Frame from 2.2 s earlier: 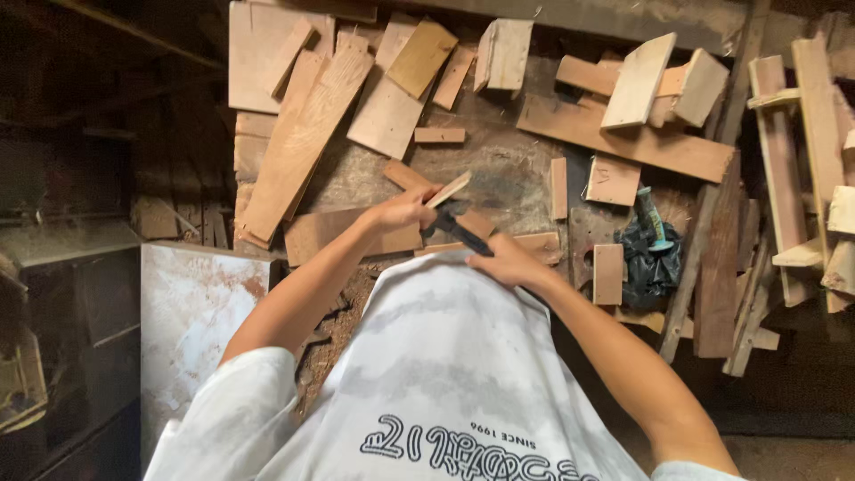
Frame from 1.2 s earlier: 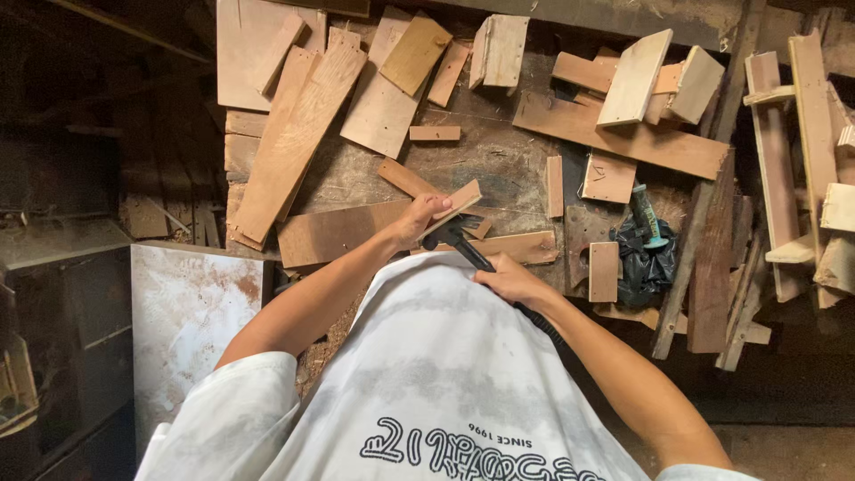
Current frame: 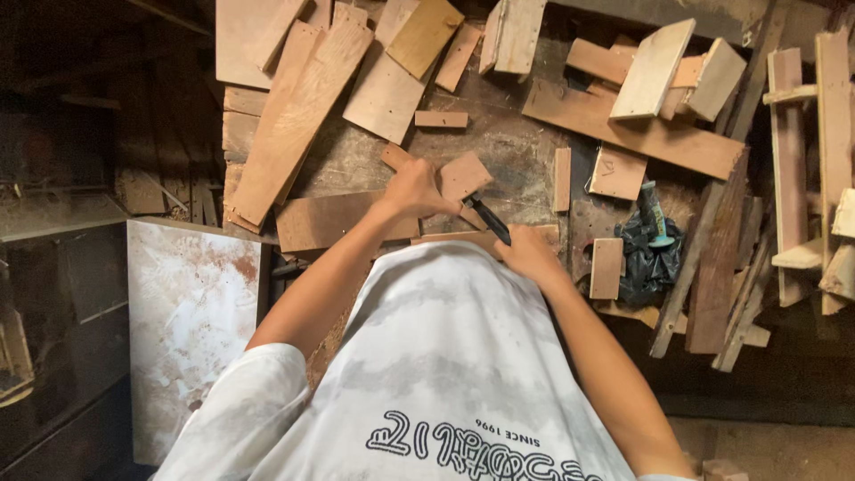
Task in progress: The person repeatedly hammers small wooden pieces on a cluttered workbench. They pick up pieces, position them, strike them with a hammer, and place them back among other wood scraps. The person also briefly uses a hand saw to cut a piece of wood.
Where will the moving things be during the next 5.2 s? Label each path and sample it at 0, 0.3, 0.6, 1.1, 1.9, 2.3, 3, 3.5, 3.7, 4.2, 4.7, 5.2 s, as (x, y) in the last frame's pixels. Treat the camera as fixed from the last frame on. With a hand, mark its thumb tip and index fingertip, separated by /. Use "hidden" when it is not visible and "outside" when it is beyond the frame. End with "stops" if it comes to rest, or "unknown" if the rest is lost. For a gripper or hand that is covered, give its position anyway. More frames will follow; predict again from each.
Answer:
black claw hammer: (494, 224) (496, 219) (493, 201) (509, 180) (581, 121) (574, 112) (544, 96) (556, 86) (570, 68) (597, 59) (563, 52) (580, 56)
small thin rectangular wood piece: (457, 179) (444, 190) (438, 170) (445, 58) (537, 28) (536, 17) (531, 25) stops
left hand: (451, 207)/(440, 187) (443, 173)/(430, 201) (444, 149)/(442, 184) (463, 22)/(458, 66) (530, 53)/(537, 21) (536, 71)/outside (518, 92)/outside (530, 87)/(531, 8) (533, 83)/outside stops
right hand: (497, 243)/(508, 246) (495, 230)/(506, 224) (496, 220)/(502, 214) (510, 194)/(522, 188) (560, 129)/(563, 141) (555, 121)/(558, 131) (548, 101)/(568, 108) (554, 96)/(569, 103) (570, 81)/(577, 83) (581, 62)/(586, 64) (565, 60)/(569, 78) (568, 63)/(567, 76)

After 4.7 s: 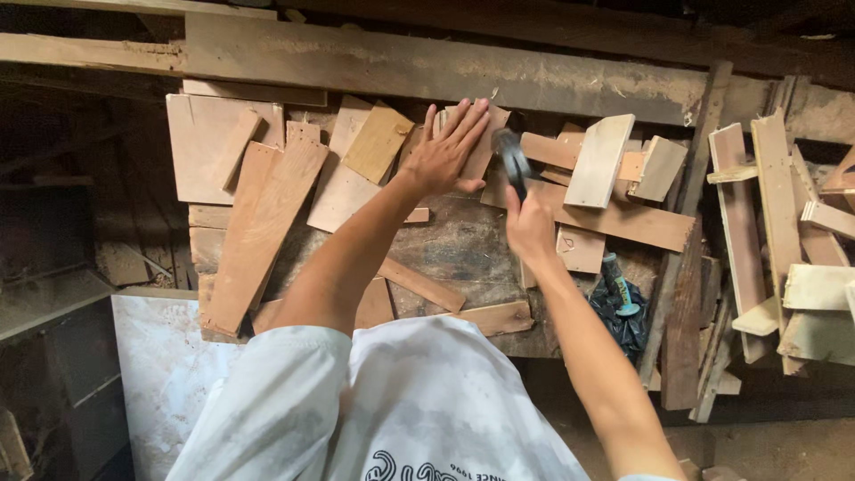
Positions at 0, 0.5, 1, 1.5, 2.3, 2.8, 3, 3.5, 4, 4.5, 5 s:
black claw hammer: (516, 171) (532, 171) (533, 251) (479, 305) (469, 321) (455, 329) (454, 333) (444, 323) (432, 321) (423, 334) (435, 326)
small thin rectangular wood piece: (482, 144) (485, 145) (477, 145) (441, 263) (432, 275) (427, 276) (426, 287) (405, 288) (395, 277) (389, 305) (405, 278)
left hand: (488, 193)/(484, 114) (489, 191)/(487, 114) (485, 176)/(466, 118) (426, 283)/(441, 244) (421, 303)/(432, 263) (431, 274)/(437, 277) (431, 265)/(449, 282) (411, 261)/(431, 281) (399, 243)/(416, 267) (397, 277)/(414, 298) (411, 252)/(432, 265)
right hand: (516, 183)/(523, 191) (520, 183)/(522, 184) (525, 256)/(529, 261) (474, 315)/(489, 315) (463, 333)/(467, 322) (449, 346)/(466, 354) (448, 353)/(455, 360) (445, 348)/(455, 348) (428, 335)/(432, 322) (423, 351)/(435, 348) (428, 341)/(428, 317)

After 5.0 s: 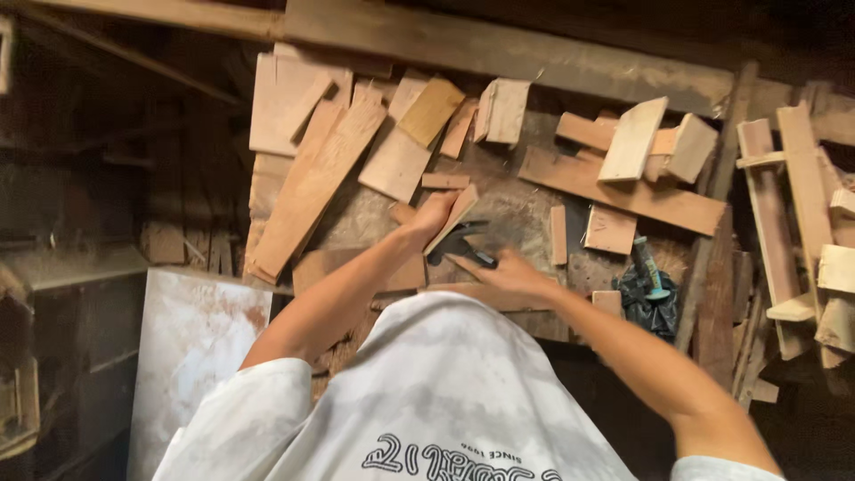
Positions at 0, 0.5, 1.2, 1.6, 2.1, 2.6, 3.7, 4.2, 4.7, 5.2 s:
black claw hammer: (481, 258) (499, 236) (502, 219) (487, 222) (491, 226) (498, 229) (530, 261) (507, 261) (491, 266) (500, 245)
small thin rectangular wood piece: (453, 218) (452, 192) (470, 181) (473, 181) (478, 183) (478, 187) (481, 202) (486, 202) (488, 202) (477, 189)
left hand: (461, 191)/(479, 207) (459, 162)/(476, 198) (463, 184)/(450, 185) (464, 186)/(455, 177) (463, 179)/(456, 160) (460, 182)/(461, 175) (490, 189)/(474, 188) (485, 183)/(470, 208) (485, 184)/(473, 204) (471, 178)/(473, 205)
right hand: (475, 267)/(475, 251) (503, 258)/(502, 254) (559, 193)/(505, 224) (486, 251)/(492, 238) (497, 247)/(519, 234) (506, 261)/(523, 267) (552, 293)/(561, 291) (516, 296)/(535, 306) (493, 303)/(505, 316) (523, 282)/(538, 290)

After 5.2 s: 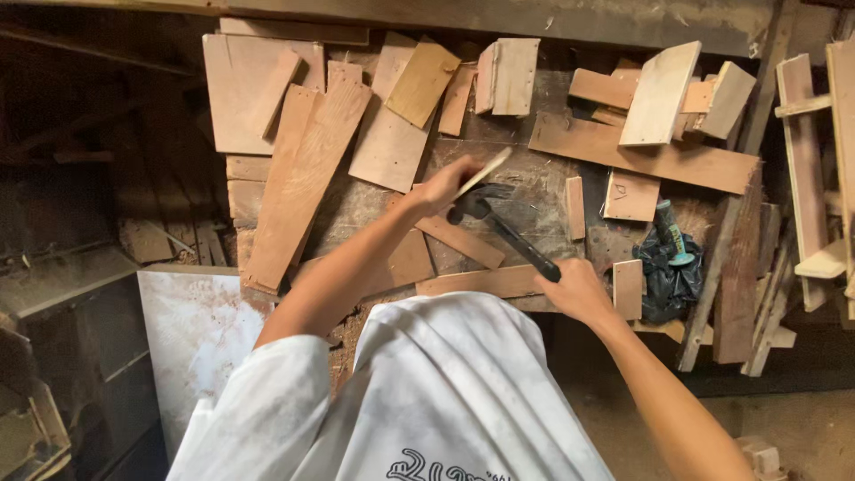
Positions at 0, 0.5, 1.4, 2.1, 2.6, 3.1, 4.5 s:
black claw hammer: (512, 237) (490, 268) (494, 182) (518, 190) (579, 181) (608, 216) (557, 207)
small thin rectangular wood piece: (482, 174) (462, 204) (431, 148) (435, 162) (453, 180) (504, 189) (500, 188)
left hand: (475, 162)/(478, 192) (453, 192)/(469, 207) (437, 157)/(437, 148) (433, 177)/(435, 157) (451, 172)/(447, 166) (509, 142)/(508, 129) (507, 183)/(501, 143)
right hand: (539, 278)/(554, 284) (513, 315)/(530, 327) (517, 219)/(536, 216) (515, 230)/(520, 219) (625, 187)/(637, 183) (652, 186)/(646, 200) (572, 143)/(574, 164)

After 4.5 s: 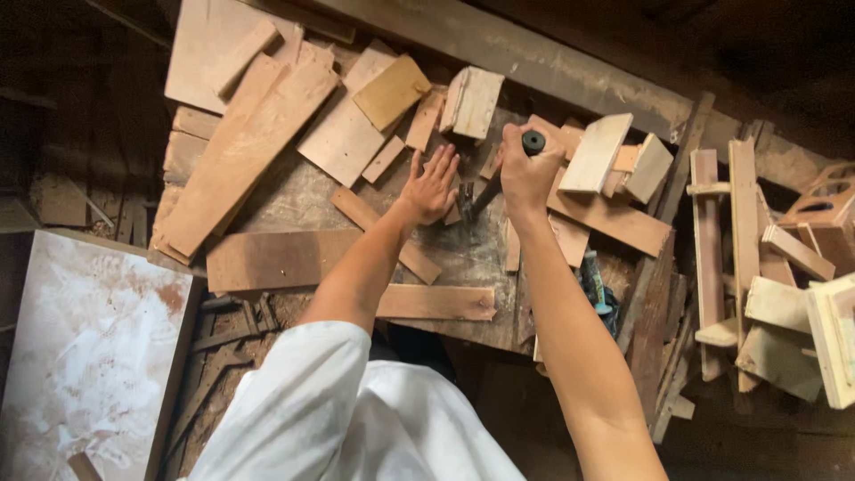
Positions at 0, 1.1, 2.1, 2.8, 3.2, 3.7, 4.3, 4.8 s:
black claw hammer: (492, 187) (481, 249) (502, 262) (439, 221) (418, 205) (449, 210) (441, 199) (439, 195)
small thin rectangular wood piece: (449, 203) hidden (393, 158) stops
long brown wooden plank: (594, 208) (594, 208) (594, 208) (594, 208) (594, 208) (582, 188) (568, 162) (535, 170)
left hand: (455, 193)/(454, 156) (460, 146)/(455, 148) (371, 136)/(363, 142) (451, 233)/(440, 234) (432, 221)/(429, 218) (462, 224)/(460, 221) (452, 214)/(449, 212) (447, 203)/(437, 196)
right hand: (508, 123)/(508, 143) (493, 268)/(495, 295) (520, 303)/(514, 298) (434, 273)/(438, 271) (494, 227)/(492, 227) (592, 206)/(599, 181) (570, 220)/(590, 187) (515, 210)/(554, 194)

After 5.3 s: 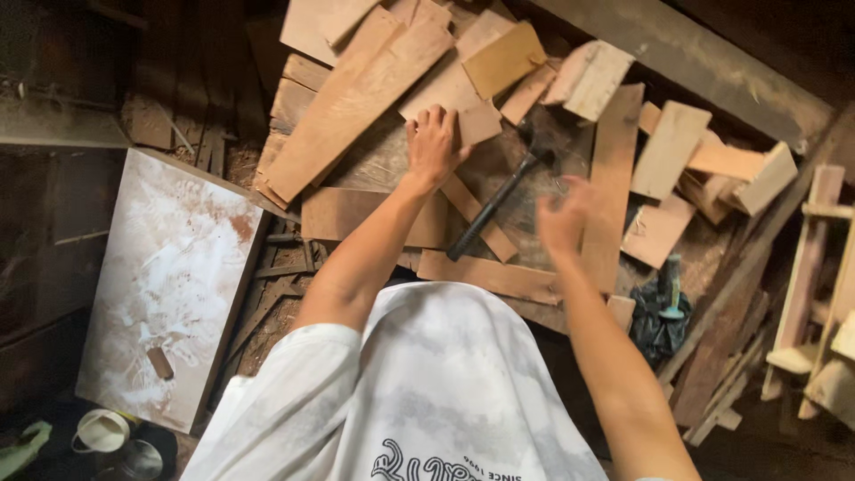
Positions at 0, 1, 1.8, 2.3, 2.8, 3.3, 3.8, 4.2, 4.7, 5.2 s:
black claw hammer: (498, 198) (498, 198) (500, 169) (462, 192) (476, 174) (486, 208) (512, 228) stops
small thin rectangular wood piece: (468, 127) (427, 43) (387, 91) stops
long brown wooden plank: (608, 190) (608, 190) (608, 190) (608, 190) (600, 202) (623, 202) (533, 151) (514, 143) (516, 158) (540, 145)
narrow brown wood strip: (473, 211) (394, 50) (357, 75) stops
pale nailed wooden block: (590, 80) (590, 80) (590, 80) (593, 85) (578, 120) stops
left hand: (464, 150)/(449, 110) (388, 86)/(378, 78) (486, 191)/(482, 174) (443, 213)/(441, 195) (457, 195)/(455, 176) (483, 195)/(466, 183) (517, 188)/(511, 128) (503, 177)/(487, 130) (482, 205)/(468, 171) (508, 193)/(496, 159)
right hand: (544, 194)/(567, 177) (455, 114)/(471, 109) (573, 123)/(588, 129) (573, 100)/(620, 96) (572, 213)/(634, 186) (608, 184)/(638, 189) (572, 147)/(553, 144) (526, 213)/(532, 209) (483, 231)/(483, 197) (535, 222)/(559, 196)

